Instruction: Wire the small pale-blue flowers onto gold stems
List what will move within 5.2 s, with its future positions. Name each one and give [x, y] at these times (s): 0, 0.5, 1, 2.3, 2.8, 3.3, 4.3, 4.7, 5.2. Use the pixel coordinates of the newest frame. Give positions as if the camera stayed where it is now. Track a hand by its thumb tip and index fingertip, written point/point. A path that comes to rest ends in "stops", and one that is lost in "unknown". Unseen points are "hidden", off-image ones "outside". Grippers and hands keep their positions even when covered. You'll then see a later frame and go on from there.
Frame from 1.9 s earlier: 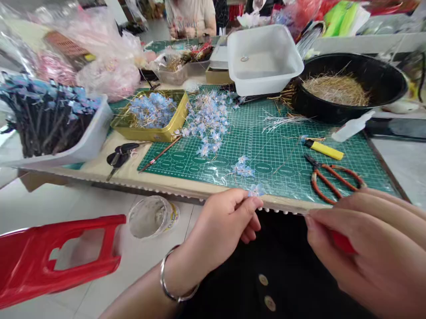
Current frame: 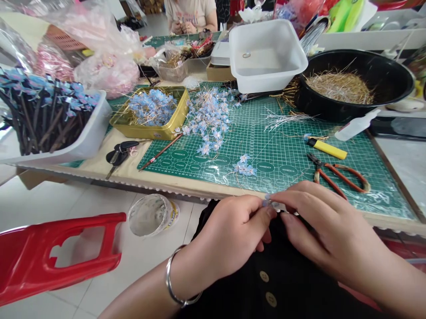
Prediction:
small pale-blue flower with gold wire: [269, 202] [278, 209] [274, 213] [273, 202] [279, 211] [274, 208] [274, 212] [274, 209] [273, 209]
left hand: [275, 207]/[268, 237] [277, 216]/[269, 237] [284, 222]/[266, 241] [271, 202]/[267, 216] [278, 216]/[264, 227] [275, 211]/[262, 224] [277, 220]/[266, 235] [275, 212]/[264, 231] [276, 210]/[264, 230]
right hand: [287, 210]/[270, 203] [283, 207]/[285, 207] [275, 212]/[278, 221] [321, 230]/[309, 225] [292, 215]/[289, 224] [313, 226]/[293, 208] [276, 208]/[280, 227] [297, 203]/[284, 197] [308, 217]/[304, 238]

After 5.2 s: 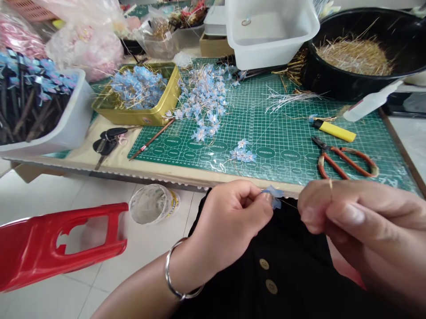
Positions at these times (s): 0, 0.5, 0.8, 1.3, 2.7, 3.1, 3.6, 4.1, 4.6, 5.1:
small pale-blue flower with gold wire: [274, 197] [274, 196] [275, 196] [277, 197] [276, 200] [285, 204] [296, 214] [292, 216] [283, 253] [274, 197]
left hand: [277, 197]/[264, 219] [272, 197]/[262, 224] [267, 200]/[261, 224] [264, 202]/[265, 207] [262, 204]/[267, 199] [267, 205]/[274, 202] [281, 211]/[283, 227] [278, 214]/[278, 237] [262, 250]/[252, 256] [248, 181]/[241, 183]
right hand: [317, 206]/[309, 229] [281, 207]/[315, 244] [278, 204]/[319, 241] [273, 207]/[283, 236] [293, 217]/[296, 212] [297, 209]/[302, 219] [299, 174]/[296, 184] [311, 204]/[297, 205] [283, 230]/[295, 249] [278, 196]/[283, 206]

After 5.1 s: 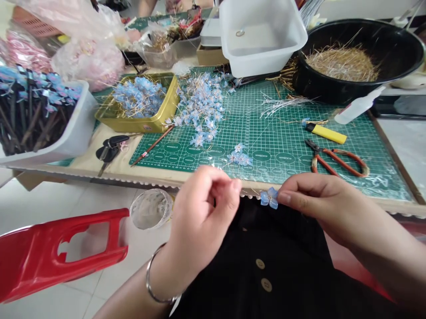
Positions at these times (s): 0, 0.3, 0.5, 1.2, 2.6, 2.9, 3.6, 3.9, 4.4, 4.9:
small pale-blue flower with gold wire: [269, 198] [271, 198] [273, 204] [275, 215] [271, 210] [276, 212] [278, 213] [278, 213] [280, 212] [277, 207]
left hand: [243, 183]/[237, 185] [273, 200]/[267, 206] [275, 211]/[268, 196] [279, 217]/[276, 226] [273, 209]/[256, 223] [281, 212]/[264, 224] [284, 229]/[273, 230] [279, 224]/[276, 225] [269, 218]/[273, 222] [262, 212]/[266, 217]
right hand: [273, 197]/[278, 207] [271, 200]/[281, 217] [274, 205]/[283, 223] [280, 206]/[280, 224] [297, 230]/[298, 236] unknown

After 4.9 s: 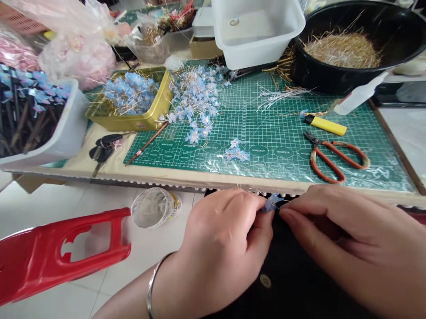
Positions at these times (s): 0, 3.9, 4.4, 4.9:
small pale-blue flower with gold wire: [272, 203] [279, 214] stops
left hand: [257, 209]/[262, 214] [288, 225]/[270, 227] [287, 230]/[274, 233] [283, 224]/[275, 236]
right hand: [290, 202]/[286, 223] [368, 205]/[342, 215] [304, 222]/[294, 206] [307, 218]/[299, 225]

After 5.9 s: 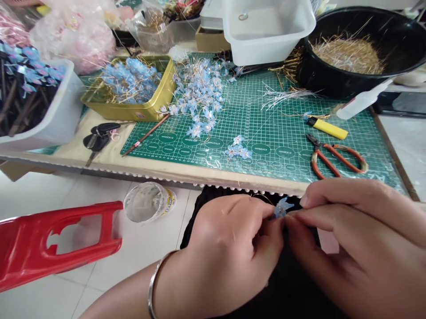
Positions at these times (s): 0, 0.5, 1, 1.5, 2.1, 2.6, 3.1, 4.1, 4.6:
small pale-blue flower with gold wire: [282, 208] [280, 201] [284, 205] [290, 218] [284, 211] [284, 217] [281, 220] [281, 218] [278, 212]
left hand: [268, 217]/[272, 225] [270, 209]/[273, 217] [281, 211]/[280, 216] [301, 223]/[294, 224] [282, 216]/[279, 216] [277, 218]/[279, 215] [282, 224]/[275, 223] [276, 224]/[271, 224] [280, 214]/[278, 213]
right hand: [298, 213]/[294, 230] [303, 214]/[293, 201] [318, 195]/[299, 177] [297, 213]/[291, 216] [302, 226]/[298, 225] [305, 205]/[286, 204] [306, 186]/[290, 179] [282, 225]/[280, 225] [284, 205]/[284, 214]

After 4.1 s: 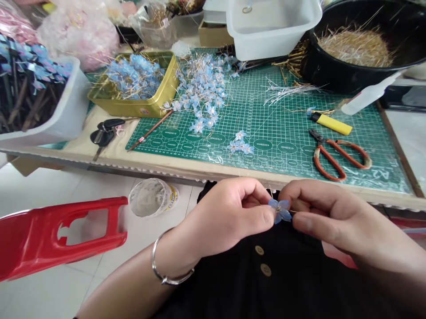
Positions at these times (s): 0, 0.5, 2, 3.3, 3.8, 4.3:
small pale-blue flower with gold wire: [280, 210] [278, 204] [281, 215] [283, 173] hidden hidden
left hand: [276, 215]/[271, 215] [279, 205]/[278, 205] [285, 216]/[281, 213] [235, 168]/[251, 142] [252, 181]/[251, 187] [113, 69]/[130, 79]
right hand: [281, 216]/[279, 218] [284, 197]/[284, 207] [284, 200]/[283, 218] [293, 171]/[282, 170] unknown

